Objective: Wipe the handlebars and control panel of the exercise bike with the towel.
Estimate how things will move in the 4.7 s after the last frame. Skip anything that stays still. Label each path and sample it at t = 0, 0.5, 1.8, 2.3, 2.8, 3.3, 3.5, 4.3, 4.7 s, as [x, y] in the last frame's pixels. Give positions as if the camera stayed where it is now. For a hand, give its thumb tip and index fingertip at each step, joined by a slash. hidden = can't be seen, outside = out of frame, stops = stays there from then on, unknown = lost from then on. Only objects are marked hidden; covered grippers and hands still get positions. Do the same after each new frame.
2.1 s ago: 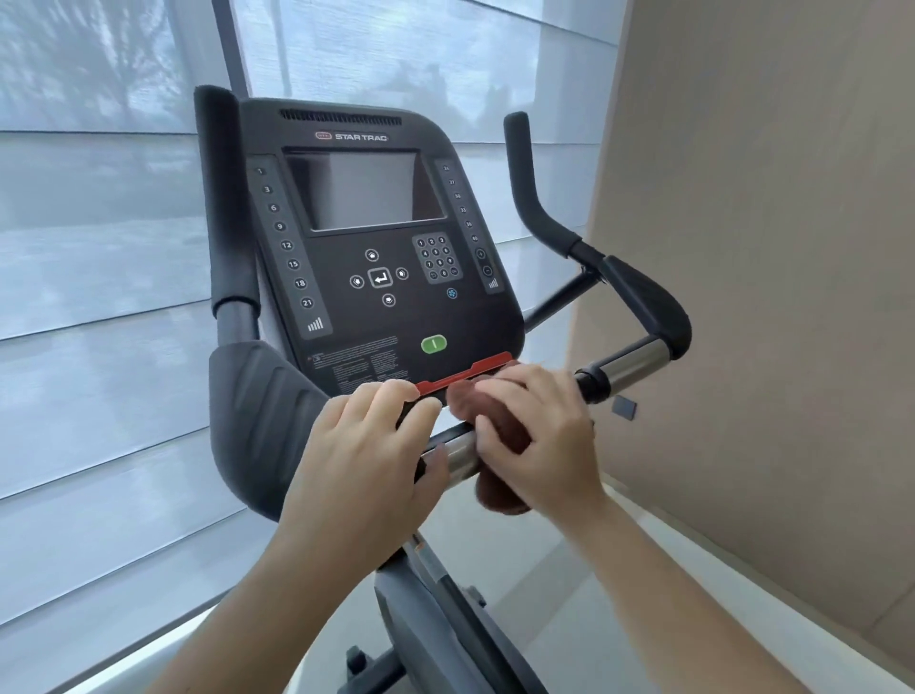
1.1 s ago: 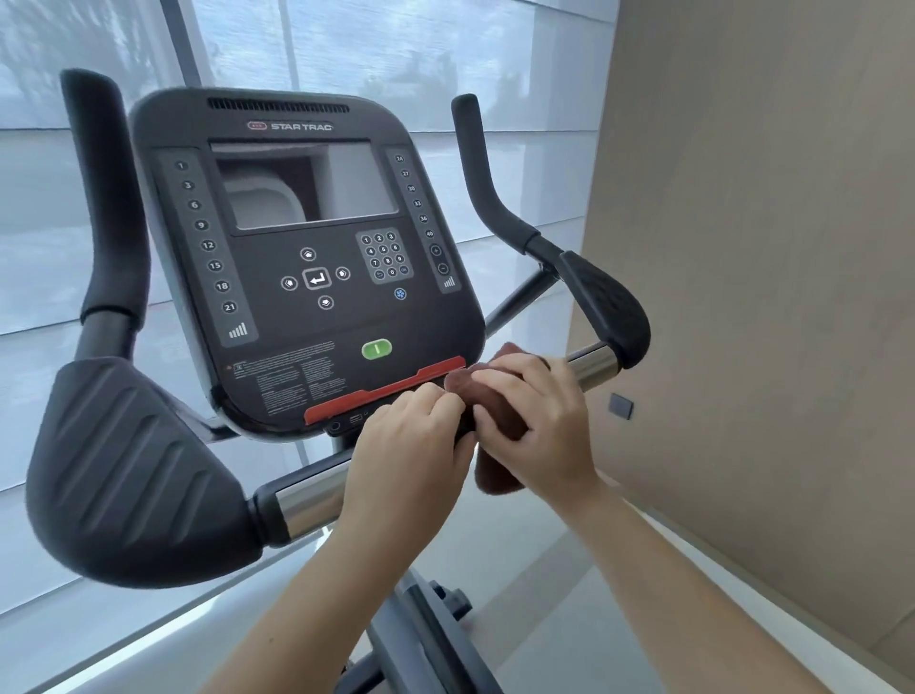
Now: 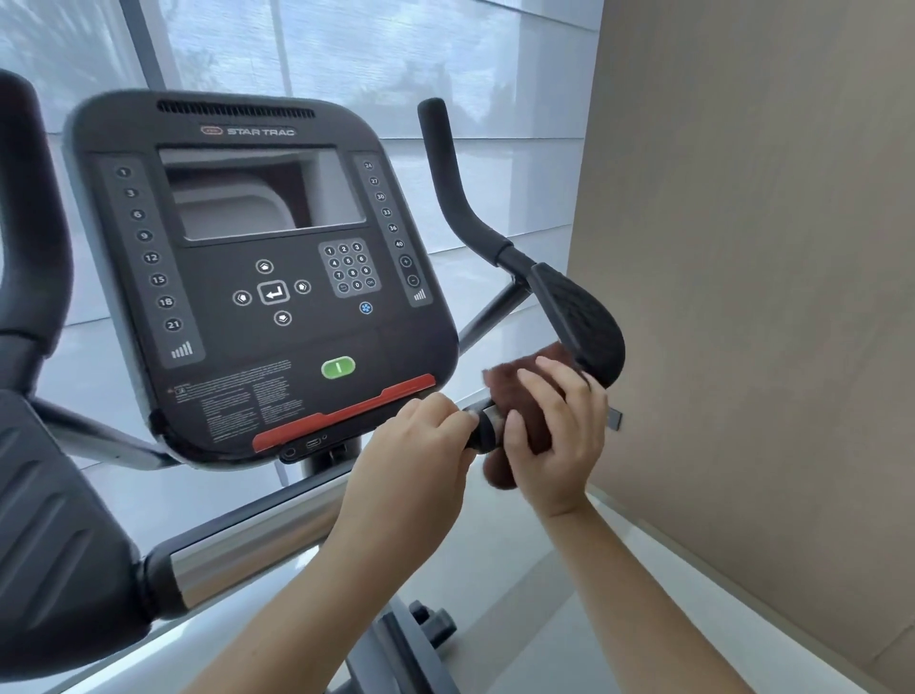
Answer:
brown towel: [523, 408] [520, 417] [550, 396] [504, 420] [576, 538] hidden hidden hidden hidden
left hand: [469, 441]/[470, 434] [440, 483]/[466, 443] [458, 453]/[474, 425] [452, 457]/[475, 439] [407, 573]/[424, 551] outside unknown
right hand: [522, 395]/[524, 371] [471, 386]/[455, 386] [554, 382]/[558, 356] [484, 417]/[495, 382] [568, 493]/[574, 448] unknown

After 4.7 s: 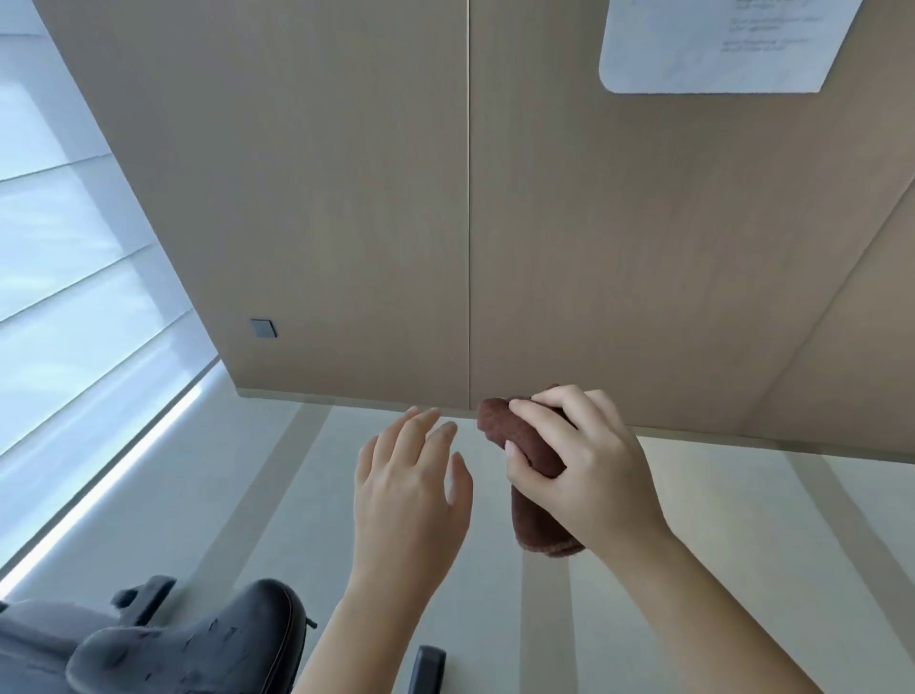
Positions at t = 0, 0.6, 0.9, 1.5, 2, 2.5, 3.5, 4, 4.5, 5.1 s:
brown towel: [535, 472] [346, 289] [285, 245] [179, 233] outside outside outside outside outside outside
left hand: [448, 471]/[446, 440] [297, 332]/[290, 309] [238, 284]/[228, 265] [118, 273]/[96, 269] outside outside outside outside outside outside
right hand: [519, 431]/[518, 405] [328, 267]/[325, 258] [266, 227]/[256, 220] [154, 217]/[133, 210] outside outside outside outside outside outside

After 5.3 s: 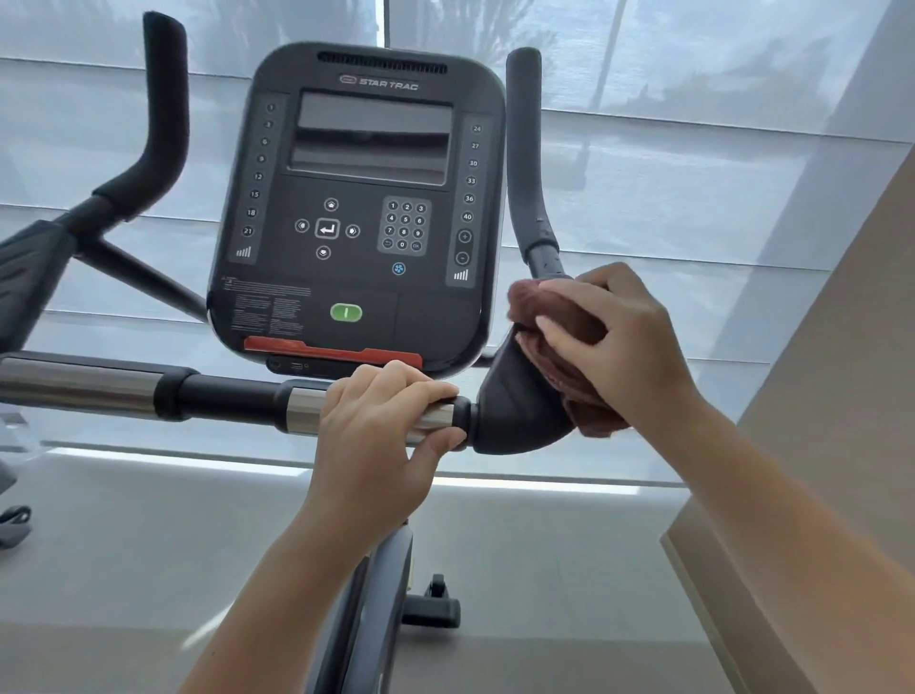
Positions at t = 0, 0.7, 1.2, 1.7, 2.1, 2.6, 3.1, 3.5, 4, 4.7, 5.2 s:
brown towel: [570, 355] [596, 333] [612, 358] [606, 398] [579, 371] [575, 327] [555, 431] [653, 331] [597, 284] [574, 270] [571, 178]
left hand: [453, 432]/[447, 399] [530, 404]/[512, 348] [539, 419]/[516, 360] [515, 425]/[500, 368] [498, 426]/[491, 373] [502, 428]/[488, 381] [497, 428]/[496, 387] [563, 371]/[526, 328] [594, 335]/[551, 313] [591, 334]/[549, 310] [598, 304]/[566, 270]
right hand: [540, 318]/[536, 281] [573, 307]/[570, 268] [587, 331]/[588, 294] [575, 383]/[573, 340] [538, 346]/[531, 310] [537, 301]/[530, 275] [523, 411]/[522, 374] [617, 302]/[619, 260] [568, 274]/[552, 251] [557, 254]/[554, 225] [562, 160]/[555, 127]

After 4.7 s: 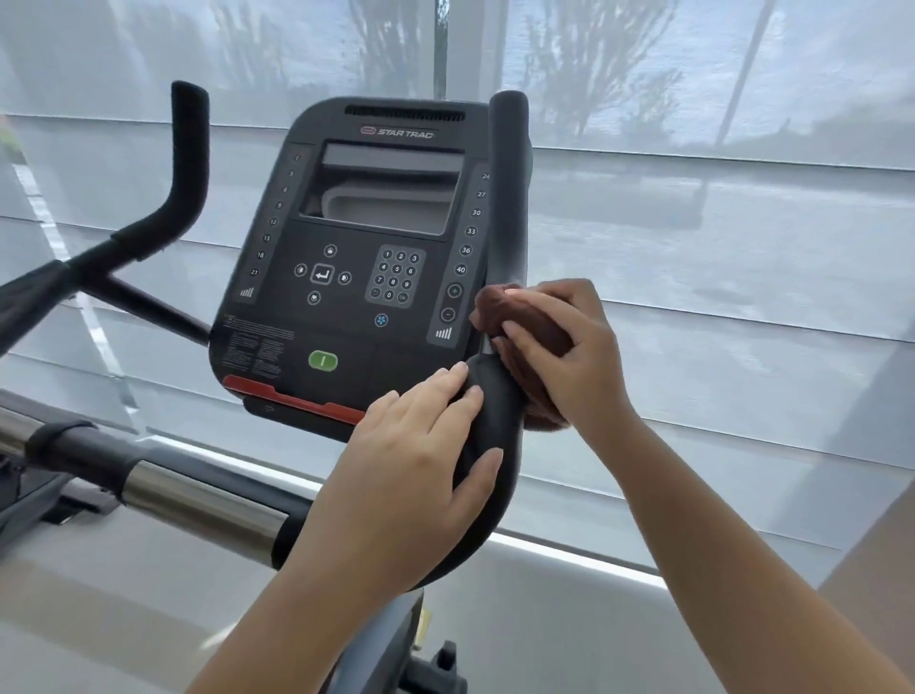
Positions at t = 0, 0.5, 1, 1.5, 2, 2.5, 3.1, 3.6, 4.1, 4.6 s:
brown towel: [530, 351] [547, 238] [557, 322] [543, 309] [536, 285] [527, 230] [511, 203] [499, 176] [501, 232] [533, 310]
left hand: [492, 449]/[471, 402] [536, 402]/[509, 352] [527, 411]/[509, 349] [521, 411]/[502, 356] [523, 416]/[507, 362] [540, 411]/[516, 336] [404, 476]/[463, 401] [371, 467]/[457, 383] [374, 469]/[459, 387] [388, 472]/[455, 380]
right hand: [509, 329]/[508, 294] [531, 217]/[526, 179] [520, 297]/[508, 265] [517, 279]/[511, 252] [518, 262]/[520, 229] [516, 202]/[522, 170] [488, 190]/[493, 155] [477, 163]/[482, 133] [476, 226]/[473, 199] [499, 291]/[475, 276]

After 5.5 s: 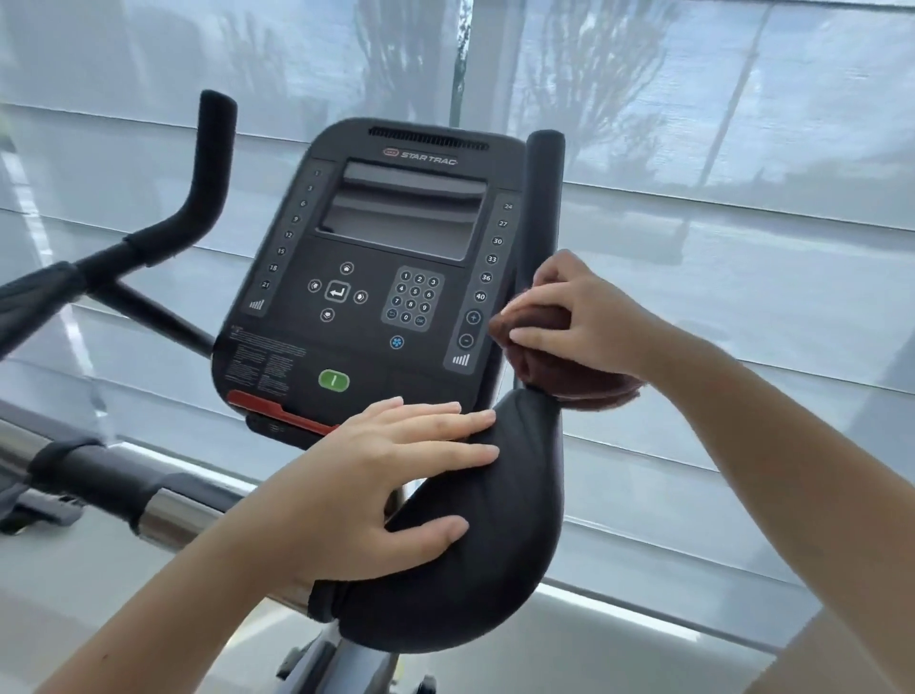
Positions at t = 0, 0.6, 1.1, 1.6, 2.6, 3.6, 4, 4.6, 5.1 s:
brown towel: [565, 356] [639, 459] [600, 470] [609, 428] [571, 374] [577, 391] [620, 478] [588, 514] [586, 584]
left hand: [472, 519]/[512, 445] [466, 520]/[510, 445] [533, 493]/[539, 419] [543, 473]/[539, 418] [546, 452]/[551, 394] [558, 457]/[546, 393] [525, 459]/[531, 421] [493, 504]/[507, 468] [475, 505]/[485, 487]
right hand: [511, 335]/[492, 314] [594, 411]/[566, 376] [570, 434]/[569, 385] [580, 394]/[576, 354] [557, 344]/[563, 308] [560, 353]/[562, 321] [610, 418]/[606, 379] [570, 455]/[565, 416] [541, 523]/[549, 464]

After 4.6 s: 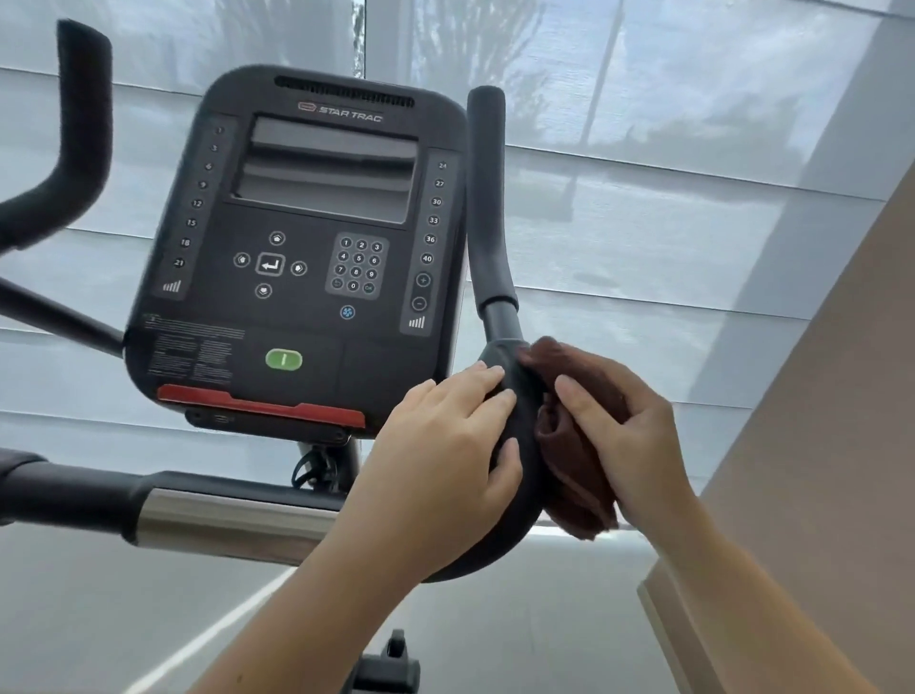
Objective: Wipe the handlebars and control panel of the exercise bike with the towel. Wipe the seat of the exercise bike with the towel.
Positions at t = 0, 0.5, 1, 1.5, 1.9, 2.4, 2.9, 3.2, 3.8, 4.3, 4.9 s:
brown towel: [579, 432] [588, 487] [617, 595] outside hidden hidden outside outside outside hidden hidden
left hand: [506, 437]/[502, 408] [493, 440]/[489, 427] [504, 598]/[482, 544] outside unknown
right hand: [556, 387]/[549, 354] [544, 447]/[547, 396] [582, 563]/[559, 496] outside unknown

